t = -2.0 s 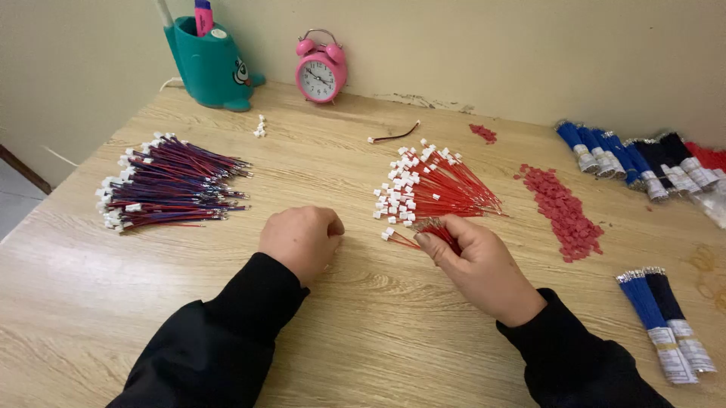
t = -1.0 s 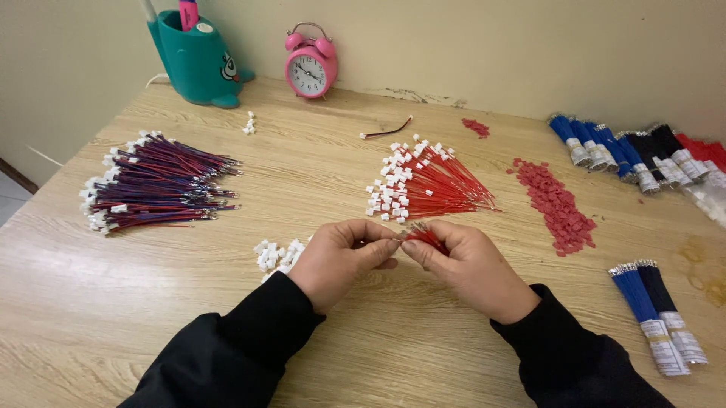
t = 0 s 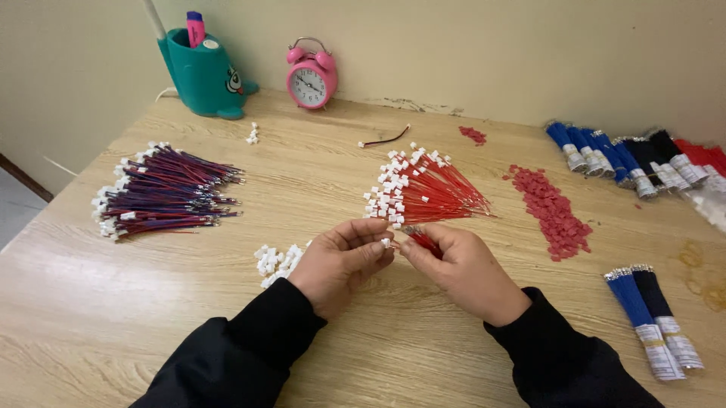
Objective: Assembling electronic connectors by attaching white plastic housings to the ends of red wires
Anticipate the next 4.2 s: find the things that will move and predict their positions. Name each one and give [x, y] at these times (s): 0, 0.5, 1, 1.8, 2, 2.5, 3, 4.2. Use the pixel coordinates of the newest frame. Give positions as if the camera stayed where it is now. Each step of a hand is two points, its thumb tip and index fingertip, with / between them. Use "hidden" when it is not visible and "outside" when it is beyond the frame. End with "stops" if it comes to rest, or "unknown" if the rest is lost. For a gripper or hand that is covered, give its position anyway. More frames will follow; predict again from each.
bundle of red wires: [423, 240] [420, 243] [424, 240] [468, 210] [412, 243] [418, 219] [413, 235] [424, 233]
white connector housing: [386, 243] [386, 246] [388, 243] [381, 235] [371, 238] [377, 235] hidden hidden
white connector housing: hidden hidden hidden hidden hidden [319, 256] [377, 233] [384, 239]
single red wire: hidden hidden hidden [422, 252] [394, 247] [398, 232] hidden hidden
left hand: [385, 246]/[386, 225] [388, 251]/[387, 229] [389, 247]/[387, 226] [377, 239]/[384, 222] [356, 230]/[367, 211] [327, 267]/[323, 251] [369, 240]/[377, 224] [379, 238]/[386, 231]
right hand: [392, 238]/[392, 250] [404, 250]/[409, 260] [403, 247]/[400, 251] [450, 204]/[443, 209] [404, 248]/[406, 252] [406, 223]/[409, 225] [395, 242]/[395, 247] [400, 240]/[401, 245]

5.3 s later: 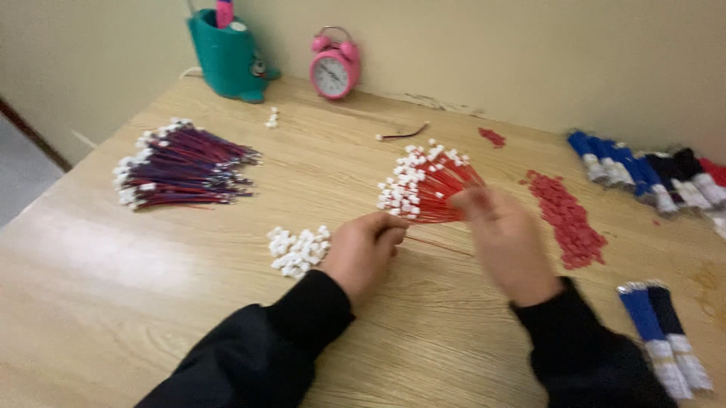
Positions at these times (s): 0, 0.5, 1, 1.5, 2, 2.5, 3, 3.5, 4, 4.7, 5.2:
bundle of red wires: [476, 202] [458, 202] [435, 224] [461, 218] [444, 230] [438, 233] [439, 233] [436, 233] [434, 232] [430, 236] [423, 240]
single red wire: [438, 245] [410, 231] [410, 231] [410, 231] hidden hidden hidden hidden hidden hidden hidden
left hand: [403, 233]/[407, 225] [330, 234]/[328, 215] [337, 240]/[345, 233] [366, 256]/[359, 247] [392, 234]/[397, 215] [389, 227]/[398, 225] [389, 227]/[397, 225] [387, 224]/[399, 221] [387, 225]/[392, 225] [391, 226]/[394, 230] [393, 225]/[396, 232]
right hand: [466, 197]/[456, 202] [449, 202]/[447, 220] [420, 227]/[419, 238] [442, 211]/[428, 218] [417, 229]/[412, 229] [414, 231]/[409, 231] [413, 231]/[407, 231] [416, 229]/[409, 233] [412, 227]/[404, 234] [413, 238]/[414, 239] [412, 244]/[411, 234]

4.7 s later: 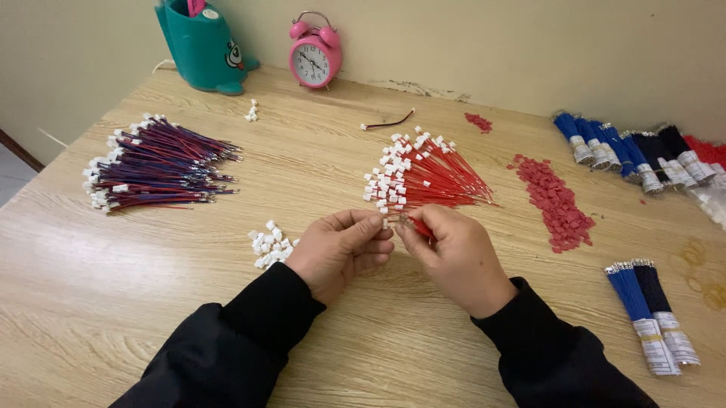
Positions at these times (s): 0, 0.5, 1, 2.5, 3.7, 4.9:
left hand: [379, 218]/[382, 222] [381, 217]/[385, 224] [388, 223]/[389, 222] [365, 239]/[365, 229] [384, 224]/[393, 215] [388, 228]/[392, 223]

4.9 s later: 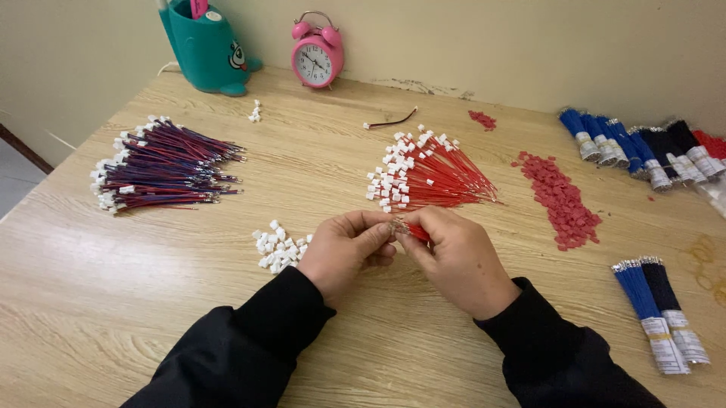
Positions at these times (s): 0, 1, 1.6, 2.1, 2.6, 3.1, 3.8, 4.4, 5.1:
bundle of red wires: [415, 231] [441, 196] [424, 218] [425, 214] [432, 213] [429, 218] [415, 227] [476, 176] [431, 211]
white connector housing: [394, 227] [373, 233] hidden hidden hidden hidden hidden hidden hidden
white connector housing: hidden [327, 247] [380, 215] [391, 220] [384, 217] [385, 216] [390, 218] [388, 232] [388, 232]
left hand: [389, 227]/[394, 222] [336, 259]/[327, 242] [387, 229]/[391, 210] [394, 226]/[393, 220] [381, 218]/[391, 215] [384, 213]/[386, 222] [392, 216]/[391, 226] [367, 211]/[359, 195] [352, 230]/[348, 224]
right hand: [400, 239]/[401, 231] [430, 198]/[425, 215] [404, 222]/[403, 234] [402, 220]/[398, 228] [407, 225]/[405, 219] [406, 229]/[404, 224] [401, 233]/[404, 228] [458, 181]/[454, 180] [414, 214]/[405, 211]

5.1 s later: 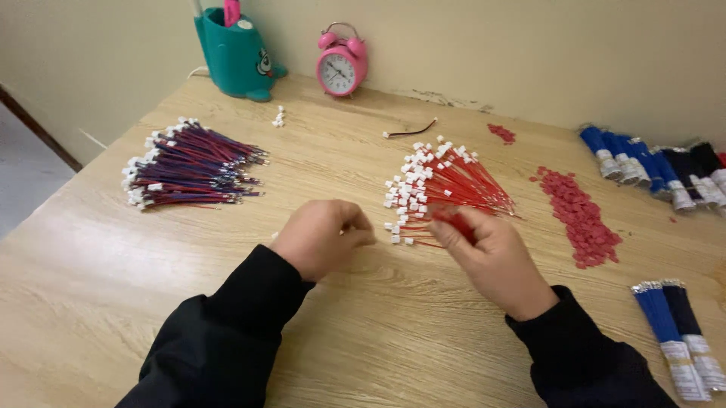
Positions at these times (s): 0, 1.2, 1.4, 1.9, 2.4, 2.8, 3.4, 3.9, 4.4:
bundle of red wires: [454, 222] [451, 230] [449, 231] [446, 231] [432, 238] [487, 198] [468, 206] [460, 214] [446, 231]
white connector housing: hidden [404, 223] [408, 221] [415, 226] [413, 230] [404, 244] [402, 252] [402, 252] hidden
left hand: [372, 237]/[368, 231] [400, 223]/[413, 227] [402, 220]/[410, 224] [407, 224]/[413, 230] [413, 232]/[414, 233] [409, 235]/[411, 219] [300, 232]/[300, 225] [363, 213]/[362, 204] [414, 233]/[413, 227]
right hand: [437, 224]/[427, 221] [430, 236]/[423, 231] [428, 237]/[422, 235] [428, 242]/[427, 241] [423, 243]/[420, 239] [469, 201]/[457, 209] [453, 206]/[449, 234] [447, 220]/[443, 221] [421, 234]/[423, 240]

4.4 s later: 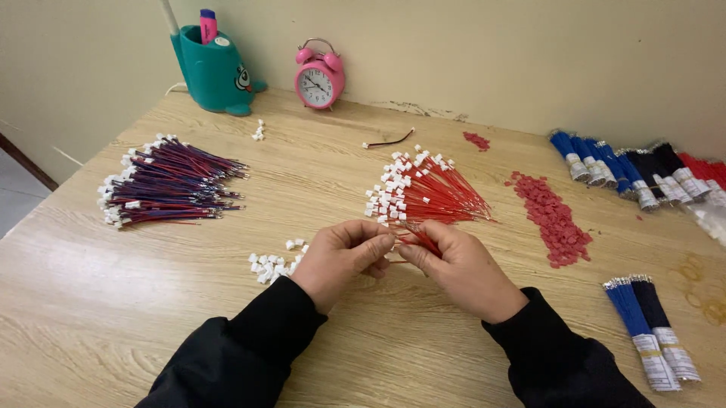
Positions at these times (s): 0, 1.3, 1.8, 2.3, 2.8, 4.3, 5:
bundle of red wires: [422, 238] [433, 230] [432, 230] [430, 231] [427, 233] [437, 209] [407, 238]
white connector housing: hidden [400, 240] [381, 233] [386, 233] [390, 237] [381, 249] hidden
left hand: [392, 241]/[392, 235] [395, 240]/[394, 239] [375, 228]/[386, 228] [377, 231]/[389, 227] [383, 239]/[390, 230] [288, 236]/[289, 228] [392, 242]/[394, 236]
right hand: [399, 242]/[401, 248] [402, 239]/[401, 236] [407, 245]/[407, 239] [406, 241]/[405, 236] [409, 242]/[407, 239] [428, 211]/[419, 223] [400, 245]/[396, 251]

